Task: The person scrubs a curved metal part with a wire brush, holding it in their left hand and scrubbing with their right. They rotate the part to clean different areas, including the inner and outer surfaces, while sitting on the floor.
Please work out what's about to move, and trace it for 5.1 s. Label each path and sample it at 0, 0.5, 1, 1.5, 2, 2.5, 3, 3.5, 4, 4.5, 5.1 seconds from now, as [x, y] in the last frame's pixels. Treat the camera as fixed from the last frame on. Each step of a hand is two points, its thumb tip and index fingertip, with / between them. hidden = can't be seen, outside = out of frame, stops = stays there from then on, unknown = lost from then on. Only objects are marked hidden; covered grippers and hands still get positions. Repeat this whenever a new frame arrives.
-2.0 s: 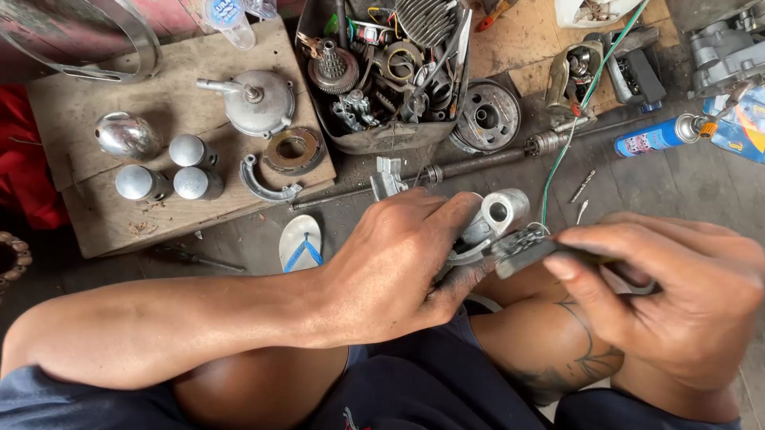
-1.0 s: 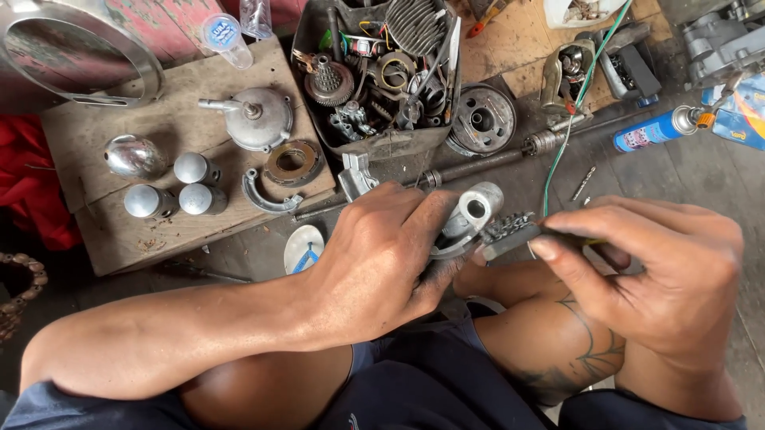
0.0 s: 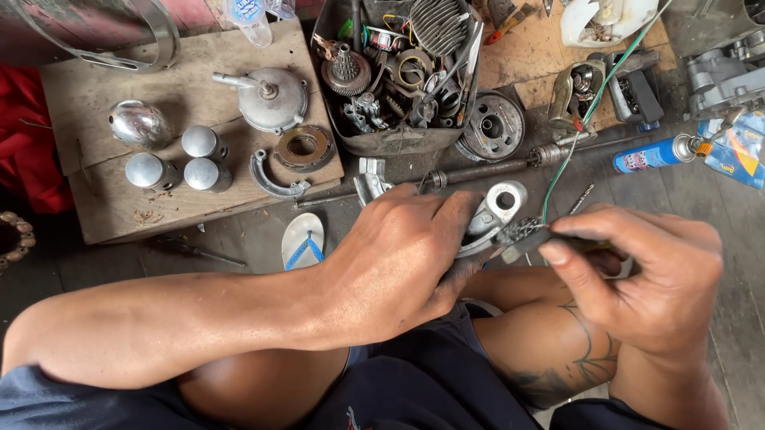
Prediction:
curved silver metal brake shoe: [484, 221] [485, 219] [481, 208] [498, 214] [498, 220] [501, 214] [498, 215] [498, 202] [516, 181] [508, 160] [492, 165]
wire brush with black and yellow handle: [545, 236] [544, 230] [542, 221] [556, 228] [551, 235] [549, 229] [549, 228] [552, 216] [568, 199] [557, 176] [542, 179]
left hand: [464, 260]/[458, 232] [464, 263]/[455, 234] [486, 247]/[458, 221] [476, 259]/[468, 227] [476, 263]/[464, 234] [489, 255]/[474, 222] [484, 255]/[472, 226] [484, 253]/[479, 212] [486, 218]/[493, 184] [487, 194]/[500, 143] [468, 199]/[473, 171]
right hand: [546, 237]/[559, 235] [543, 233]/[556, 233] [535, 226]/[546, 224] [549, 235]/[560, 229] [545, 245]/[555, 235] [549, 237]/[554, 229] [546, 239]/[553, 231] [546, 225]/[553, 225] [563, 209]/[571, 201] [555, 190]/[561, 180] [535, 192]/[545, 184]

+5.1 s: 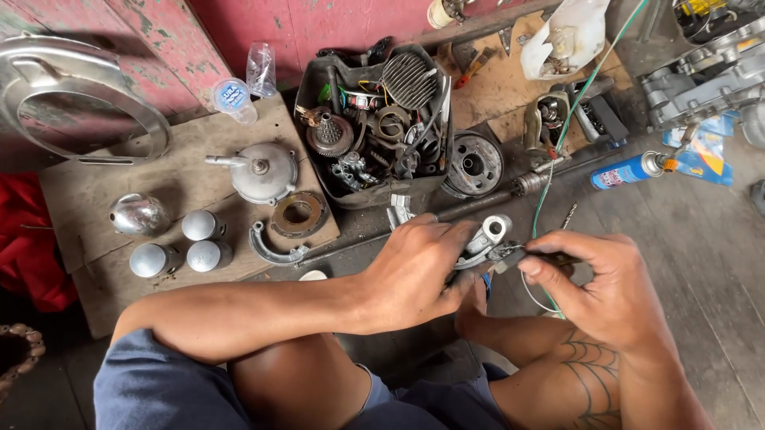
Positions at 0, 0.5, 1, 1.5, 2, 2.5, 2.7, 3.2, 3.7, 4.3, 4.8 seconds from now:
curved silver metal brake shoe: [479, 244] [500, 257] [490, 282] [480, 287] [490, 286] [508, 291] [504, 292] [493, 289] [491, 292] [496, 295] [499, 300]
wire brush with black and yellow handle: [526, 253] [556, 271] [541, 298] [523, 302] [534, 300] [552, 297] [549, 303] [545, 297] [541, 305] [559, 299] [561, 308]
left hand: [462, 276]/[462, 251] [482, 300]/[486, 259] [469, 316]/[476, 289] [463, 320]/[460, 297] [473, 323]/[468, 299] [483, 323]/[491, 295] [493, 326]/[496, 288] [496, 317]/[480, 297] [476, 330]/[492, 283] [496, 327]/[505, 283] [482, 326]/[503, 276]
right hand: [521, 266]/[529, 257] [550, 282]/[559, 273] [534, 312]/[543, 298] [518, 320]/[524, 304] [531, 315]/[538, 301] [554, 313]/[561, 296] [546, 320]/[553, 304] [546, 308]/[552, 301] [537, 318]/[549, 307] [557, 306]/[572, 300] [561, 312]/[575, 311]

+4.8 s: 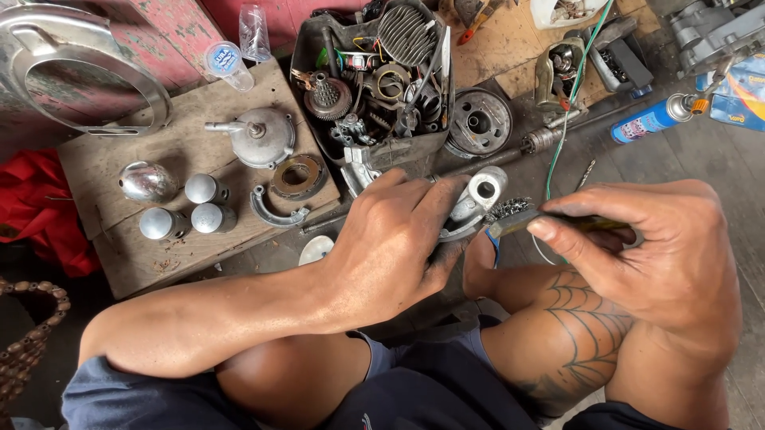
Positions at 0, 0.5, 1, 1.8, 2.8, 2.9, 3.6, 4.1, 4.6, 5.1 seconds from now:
curved silver metal brake shoe: [466, 211] [466, 213] [466, 214] [453, 203] [450, 213] [450, 214] [454, 215] stops
wire brush with black and yellow handle: [535, 217] [533, 221] [530, 225] [540, 191] [503, 196] [500, 196] [505, 205] [506, 210] [507, 202] [504, 192]
left hand: [451, 242]/[467, 183] [468, 236]/[466, 186] [463, 242]/[468, 184] [480, 231]/[465, 204] [480, 226]/[470, 223] [481, 228]/[473, 221] [483, 232]/[473, 233] [485, 236]/[491, 232] [488, 227]/[470, 235] [490, 233]/[486, 258]
right hand: [534, 221]/[550, 220] [530, 227]/[546, 216] [526, 232]/[543, 218] [547, 189]/[565, 195] [521, 201]/[555, 228] [515, 208]/[543, 228] [527, 221]/[559, 240] [527, 228]/[550, 239] [524, 221]/[556, 232] [521, 211]/[550, 222]

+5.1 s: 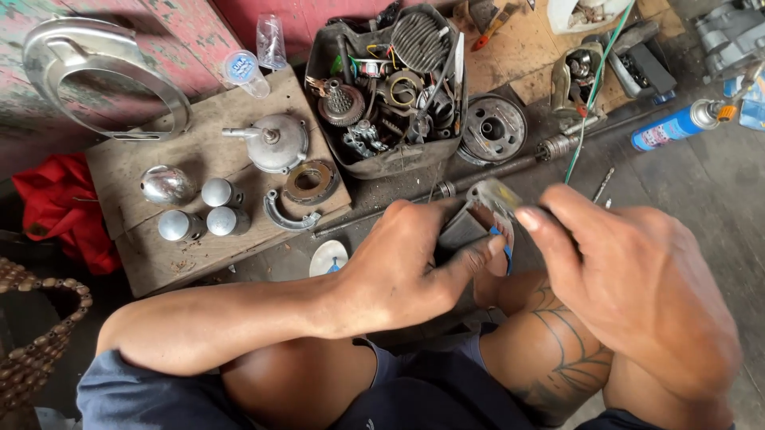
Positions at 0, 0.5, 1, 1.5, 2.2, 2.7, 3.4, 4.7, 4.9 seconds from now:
curved silver metal brake shoe: [463, 228] [462, 224] [480, 230] [490, 222] [481, 225] stops
wire brush with black and yellow handle: [514, 203] [520, 203] [541, 217] [521, 249] [537, 237] [521, 248] [538, 240] [554, 233] [546, 238]
left hand: [496, 247]/[491, 272] [504, 242]/[492, 256] [511, 260]/[496, 272] [463, 267]/[482, 230] [448, 260]/[480, 218] [450, 269]/[477, 233] [470, 259]/[474, 240] [473, 273]/[482, 240] [458, 269]/[476, 248]
right hand: [531, 224]/[561, 235] [535, 218]/[557, 237] [545, 229]/[558, 229] [517, 261]/[533, 249] [531, 249]/[546, 232] [516, 260]/[535, 244] [533, 249]/[542, 238] [548, 238]/[562, 231] [537, 249]/[552, 239]

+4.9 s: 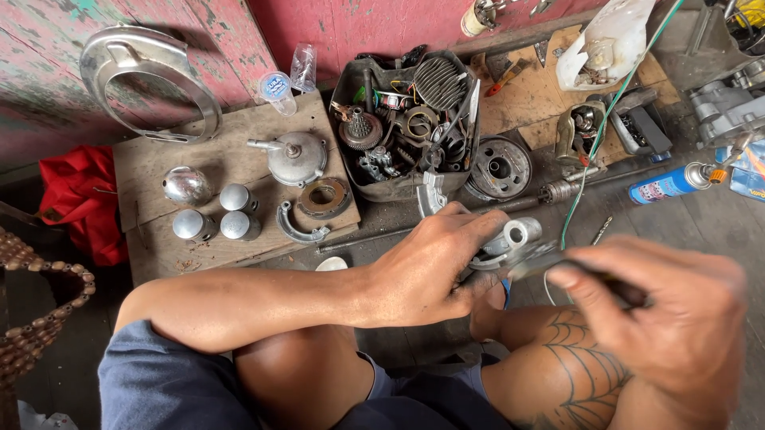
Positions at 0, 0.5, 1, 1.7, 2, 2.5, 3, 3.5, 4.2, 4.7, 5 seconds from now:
wire brush with black and yellow handle: [558, 258] [549, 267] [537, 270] [544, 266] [544, 272] [546, 275] [553, 275] [562, 267] [564, 275] [558, 276] [558, 277]
left hand: [473, 281]/[493, 262] [475, 277]/[495, 260] [477, 278]/[492, 258] [492, 276]/[503, 259] [487, 281]/[504, 262] [495, 281]/[518, 268] [506, 282]/[521, 267] [510, 277]/[523, 274] [501, 285]/[513, 265] [500, 285]/[516, 273] [492, 288]/[514, 274]
right hand: [549, 267]/[563, 260] [544, 277]/[554, 274] [534, 281]/[546, 283] [541, 271]/[554, 273] [544, 279]/[556, 291] [547, 283]/[562, 292] [550, 287]/[562, 286] [561, 277]/[574, 278] [566, 286]/[577, 292] [557, 288]/[572, 296] [557, 289]/[569, 290]

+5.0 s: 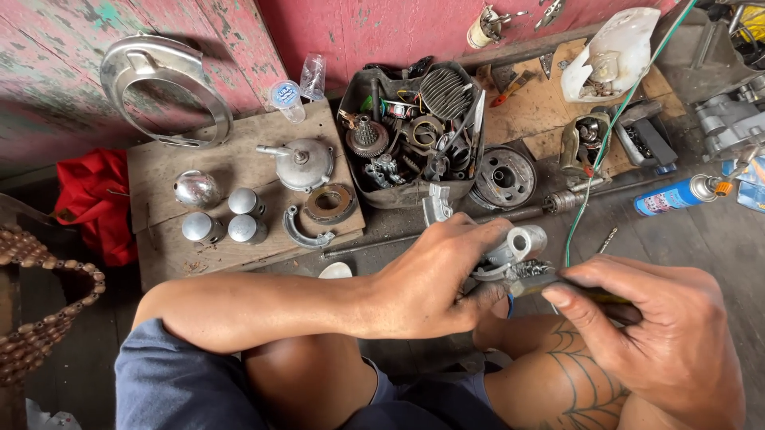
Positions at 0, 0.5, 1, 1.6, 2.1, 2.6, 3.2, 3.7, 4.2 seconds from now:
wire brush with black and yellow handle: [555, 279] [549, 278] [560, 274] [547, 274] [543, 282] [537, 280] [552, 284] [557, 277] [555, 275]
left hand: [490, 289]/[511, 275] [496, 288]/[514, 273] [491, 291]/[534, 245] [504, 291]/[513, 278] [491, 295]/[510, 279] [489, 293]/[509, 278] [498, 291]/[509, 277] [502, 284]/[530, 249] [512, 285]/[508, 268]
right hand: [554, 292]/[565, 293] [548, 284]/[560, 291] [558, 280]/[573, 288] [545, 282]/[558, 291] [542, 289]/[558, 299] [536, 288]/[554, 303] [552, 297]/[567, 305] [554, 285]/[572, 295] [552, 285]/[567, 293]

